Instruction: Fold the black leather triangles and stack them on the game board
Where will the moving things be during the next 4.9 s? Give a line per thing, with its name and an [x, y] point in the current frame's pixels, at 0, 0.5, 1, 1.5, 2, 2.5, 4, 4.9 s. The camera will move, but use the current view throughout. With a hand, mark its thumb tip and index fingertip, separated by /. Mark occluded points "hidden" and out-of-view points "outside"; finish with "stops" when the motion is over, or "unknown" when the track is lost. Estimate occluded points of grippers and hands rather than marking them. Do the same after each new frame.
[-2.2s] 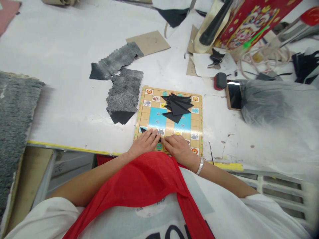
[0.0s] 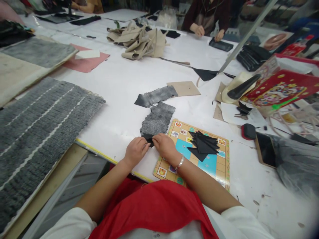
black leather triangle: [149, 139] [168, 158] [169, 163] [169, 164] [168, 164] [170, 165] [172, 165] [204, 141]
left hand: [148, 144]/[148, 143] [151, 150]/[151, 146] [162, 167]/[165, 163] [164, 168]/[165, 161] [166, 169]/[164, 155] [168, 169]/[169, 158] [171, 176]/[182, 171] [150, 145]/[150, 142]
right hand: [153, 139]/[153, 141] [173, 168]/[174, 167] [169, 160]/[172, 159] [172, 163]/[169, 158] [171, 166]/[168, 159] [178, 171]/[173, 164] [191, 184]/[184, 173] [200, 148]/[199, 145]

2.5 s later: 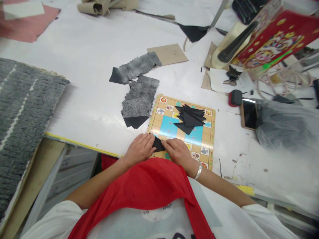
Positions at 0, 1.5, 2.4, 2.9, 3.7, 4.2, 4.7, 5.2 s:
black leather triangle: [158, 143] [161, 143] [191, 114] [193, 121] stops
black leather triangle: hidden hidden [137, 121] [132, 120] [160, 137] stops
left hand: [155, 147]/[156, 137] [160, 153]/[170, 146] [134, 127]/[134, 124] [130, 126]/[130, 124] [141, 135]/[143, 130] [155, 142]/[156, 135] [152, 138]/[152, 131] [155, 139]/[154, 127]
right hand: [165, 148]/[161, 141] [178, 157]/[172, 148] [186, 121]/[185, 118] [137, 118]/[139, 122] [161, 146]/[164, 141] [159, 133]/[162, 131] [162, 136]/[157, 131] [161, 137]/[158, 133]

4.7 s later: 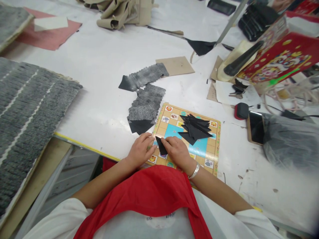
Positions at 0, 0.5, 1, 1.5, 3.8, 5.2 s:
black leather triangle: [161, 146] [161, 146] [166, 147] [166, 147] [175, 149] [192, 136]
left hand: [155, 146]/[156, 139] [158, 147]/[158, 135] [164, 152]/[165, 140] [168, 164]/[169, 144] [160, 149]/[160, 151] [150, 148]/[152, 143]
right hand: [165, 145]/[161, 139] [164, 145]/[161, 141] [176, 156]/[171, 148] [178, 157]/[174, 150] [192, 152]/[190, 156] [167, 145]/[167, 145]

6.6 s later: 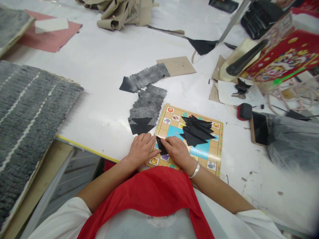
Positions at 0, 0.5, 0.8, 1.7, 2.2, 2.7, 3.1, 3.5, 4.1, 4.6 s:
black leather triangle: [161, 145] [166, 148] [167, 149] [170, 150] [170, 150] [173, 150] [193, 140] hidden hidden hidden
black leather triangle: hidden hidden hidden hidden hidden [141, 123] [140, 124] [170, 92] [164, 145] [169, 147]
left hand: [159, 149]/[155, 137] [162, 150]/[163, 141] [165, 155]/[166, 142] [171, 168]/[175, 149] [171, 168]/[175, 150] [158, 153]/[158, 142] [139, 135]/[140, 131] [140, 134]/[141, 131] [159, 162]/[162, 160] [162, 165]/[165, 159]
right hand: [164, 146]/[160, 141] [174, 152]/[169, 146] [177, 155]/[172, 149] [185, 158]/[180, 152] [186, 162]/[180, 155] [189, 146]/[189, 148] [148, 129]/[148, 128] [174, 98]/[171, 101] [167, 153]/[167, 147] [169, 137]/[171, 129]

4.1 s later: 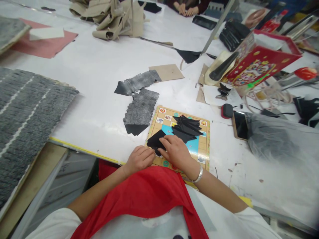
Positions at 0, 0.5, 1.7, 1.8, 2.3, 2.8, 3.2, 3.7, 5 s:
black leather triangle: [157, 140] [163, 142] [167, 144] [166, 142] [163, 153] [170, 142] [159, 156] [162, 156] [154, 153]
pair of black leather triangles: [155, 143] [159, 145] [164, 142] [162, 139] [157, 144] [124, 128] [115, 145] stops
left hand: [154, 157]/[156, 155] [156, 160]/[159, 155] [163, 145]/[164, 140] [164, 147]/[165, 142] [160, 150]/[162, 143] [124, 136]/[124, 128] [110, 136]/[103, 127] [156, 160]/[158, 154] [151, 156]/[152, 150]
right hand: [160, 148]/[160, 143] [162, 134]/[164, 127] [169, 142]/[173, 133] [163, 147]/[164, 140] [164, 144]/[164, 148] [175, 136]/[175, 141] [156, 149]/[163, 152] [159, 147]/[161, 150] [157, 151]/[153, 146]

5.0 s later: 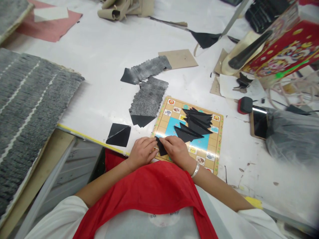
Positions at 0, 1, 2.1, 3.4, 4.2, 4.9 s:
left hand: [157, 149]/[158, 143] [157, 147]/[156, 136] [163, 151]/[163, 139] [167, 158]/[169, 144] [165, 159]/[173, 152] [168, 160]/[174, 151]
right hand: [163, 144]/[159, 139] [163, 144]/[159, 139] [167, 149]/[167, 141] [173, 159]/[171, 152] [181, 163]/[177, 155] [181, 159]/[179, 155]

